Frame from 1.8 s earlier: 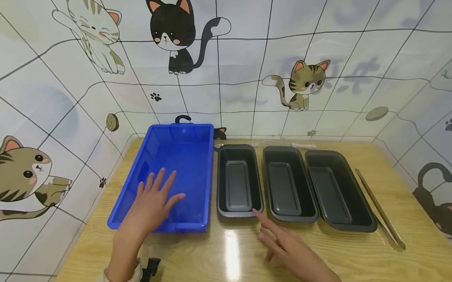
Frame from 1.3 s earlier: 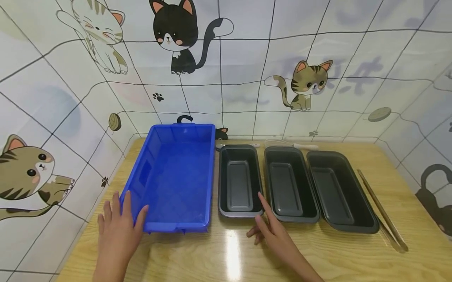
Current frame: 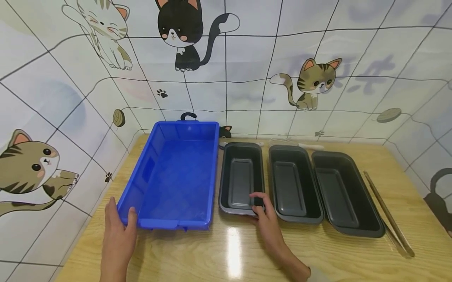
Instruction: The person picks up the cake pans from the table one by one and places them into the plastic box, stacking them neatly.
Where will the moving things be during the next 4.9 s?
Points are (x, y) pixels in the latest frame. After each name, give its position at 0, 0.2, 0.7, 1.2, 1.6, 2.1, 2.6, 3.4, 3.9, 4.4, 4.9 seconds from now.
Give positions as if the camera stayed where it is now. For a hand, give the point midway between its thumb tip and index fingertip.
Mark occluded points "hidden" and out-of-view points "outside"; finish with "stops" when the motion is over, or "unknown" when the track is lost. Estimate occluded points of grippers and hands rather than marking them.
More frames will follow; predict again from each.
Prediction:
dark gray loaf pan: (242, 179) (240, 177) (241, 172) (236, 158) (215, 154) (187, 158) (174, 164) stops
right hand: (255, 201) (256, 200) (258, 194) (255, 178) (235, 171) (203, 176) (185, 176) (182, 177) (185, 171) (291, 207) (314, 214)

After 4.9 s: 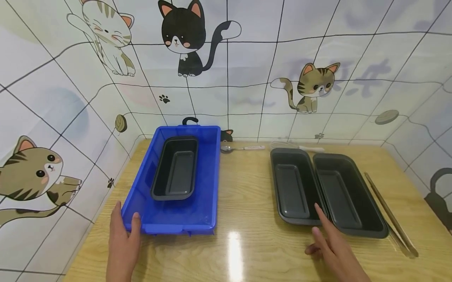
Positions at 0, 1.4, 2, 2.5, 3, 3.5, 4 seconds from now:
dark gray loaf pan: (297, 186) (294, 186) (290, 183) (282, 176) (272, 161) (247, 150) (209, 151)
right hand: (317, 215) (316, 201) (313, 200) (304, 193) (295, 178) (271, 165) (229, 163)

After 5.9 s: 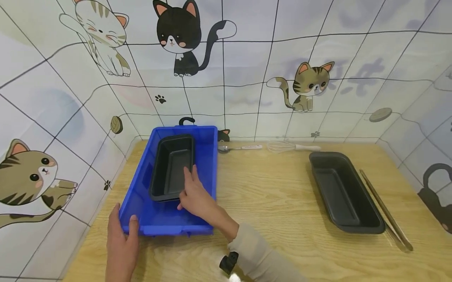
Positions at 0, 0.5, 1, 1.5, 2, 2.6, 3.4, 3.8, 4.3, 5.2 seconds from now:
dark gray loaf pan: (345, 192) (345, 192) (345, 192) (345, 192) (340, 190) (332, 187) (303, 169) (281, 161) (255, 156) (188, 158)
right hand: (186, 180) (269, 175) (394, 214) (374, 209) (360, 206) (352, 201) (321, 182) (300, 174) (275, 169) (210, 166)

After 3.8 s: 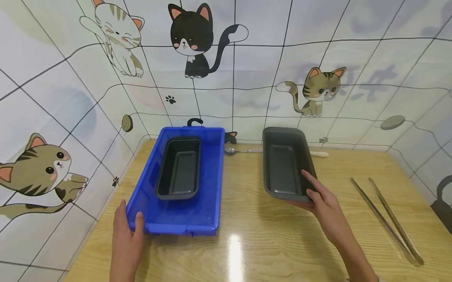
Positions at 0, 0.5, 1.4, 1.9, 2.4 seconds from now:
dark gray loaf pan: (289, 164) (263, 158) (196, 158) (184, 160) hidden
right hand: (308, 179) (282, 172) (217, 167) (202, 166) unknown

